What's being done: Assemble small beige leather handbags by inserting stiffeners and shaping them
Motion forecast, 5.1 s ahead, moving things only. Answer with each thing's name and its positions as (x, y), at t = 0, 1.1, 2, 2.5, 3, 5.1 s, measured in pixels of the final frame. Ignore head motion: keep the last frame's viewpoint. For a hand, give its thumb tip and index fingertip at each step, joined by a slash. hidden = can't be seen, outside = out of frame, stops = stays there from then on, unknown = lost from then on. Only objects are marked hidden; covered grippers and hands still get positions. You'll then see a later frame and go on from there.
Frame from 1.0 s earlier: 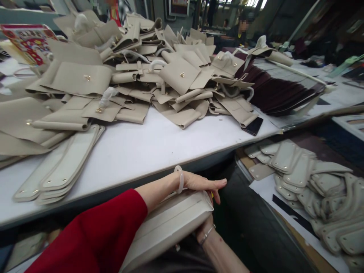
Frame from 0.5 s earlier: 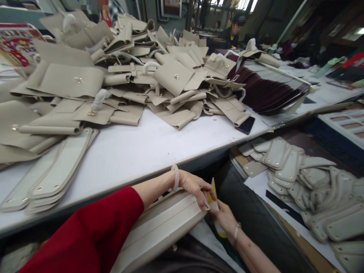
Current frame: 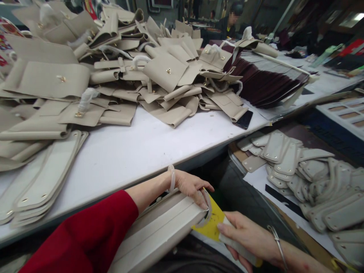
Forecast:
beige leather handbag: (159, 231) (155, 241) (165, 237) (165, 234) (169, 230) (140, 249)
yellow forked shaping tool: (219, 227) (200, 239) (206, 197) (208, 180) (203, 183) (108, 237)
left hand: (207, 212)/(216, 194) (196, 186)/(198, 177) (194, 192)/(194, 198) (194, 195)/(180, 172) (194, 193)/(195, 184) (106, 237)/(118, 230)
right hand: (215, 224)/(217, 234) (200, 226)/(197, 258) unknown

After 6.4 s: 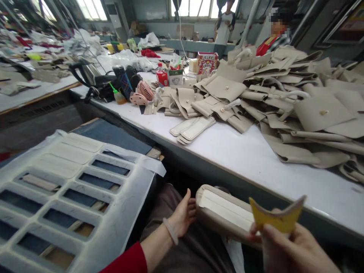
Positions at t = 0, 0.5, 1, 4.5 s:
yellow forked shaping tool: (277, 231) (200, 226) (201, 217) (301, 178)
left hand: (191, 188)/(202, 198) (194, 235)/(196, 236) (198, 175)/(202, 177) (192, 131)/(189, 129)
right hand: (262, 222)/(254, 224) (197, 213)/(185, 217) (197, 207)/(184, 210) (252, 175)/(248, 171)

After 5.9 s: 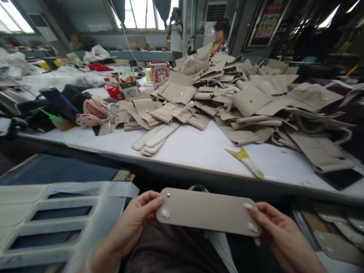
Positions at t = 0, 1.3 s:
beige leather handbag: (202, 230) (213, 213)
beige studded base panel: (208, 212) (215, 209)
left hand: (164, 197)/(164, 200) (175, 194)/(168, 206)

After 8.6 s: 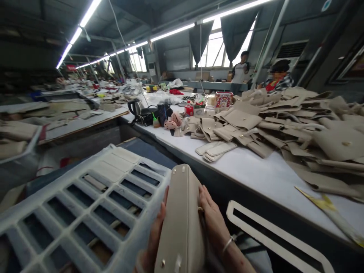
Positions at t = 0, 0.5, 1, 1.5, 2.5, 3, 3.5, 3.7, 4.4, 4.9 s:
beige leather handbag: (185, 224) (191, 248) (191, 250) (189, 255) (192, 262) (195, 254) (207, 251) (200, 248) (199, 251) (201, 254)
beige studded base panel: (175, 221) (191, 242) (196, 245) (193, 251) (197, 259) (201, 251) (212, 249) (208, 249) outside (206, 256)
left hand: (164, 205)/(173, 190) (183, 223)/(181, 206) (190, 226)/(187, 211) (186, 221)/(180, 200) (186, 229)/(178, 202) (193, 237)/(184, 207) (194, 207)/(205, 197) (185, 201)/(200, 196) (204, 212)/(201, 196) (183, 196)/(198, 193)
right hand: (201, 192)/(198, 187) (200, 219)/(195, 221) (206, 215)/(204, 206) (202, 218)/(196, 224) (204, 235)/(204, 217) (207, 226)/(207, 211) (211, 216)/(211, 196) (213, 218)/(215, 224) outside (214, 221)/(212, 221)

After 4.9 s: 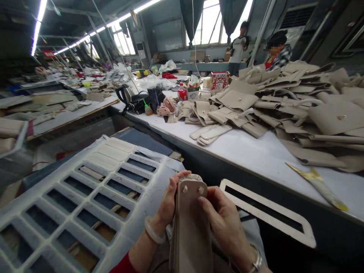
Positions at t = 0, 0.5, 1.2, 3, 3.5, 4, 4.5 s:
beige leather handbag: (189, 226) (189, 223) (187, 223) (183, 229) (179, 232) (189, 221) (191, 228)
beige studded base panel: (193, 227) (191, 221) (190, 221) (183, 227) (179, 230) (189, 220) (192, 227)
left hand: (172, 177)/(188, 174) (180, 177)/(185, 175) (176, 179)/(183, 172) (173, 235)/(173, 209) (177, 212)/(178, 198) (183, 199)/(187, 201) (189, 208)/(193, 210)
right hand: (202, 197)/(200, 197) (198, 205)/(201, 211) (197, 201)/(199, 183) (199, 199)/(200, 186) (196, 215)/(196, 208) (197, 197)/(197, 200) (195, 210)/(202, 206)

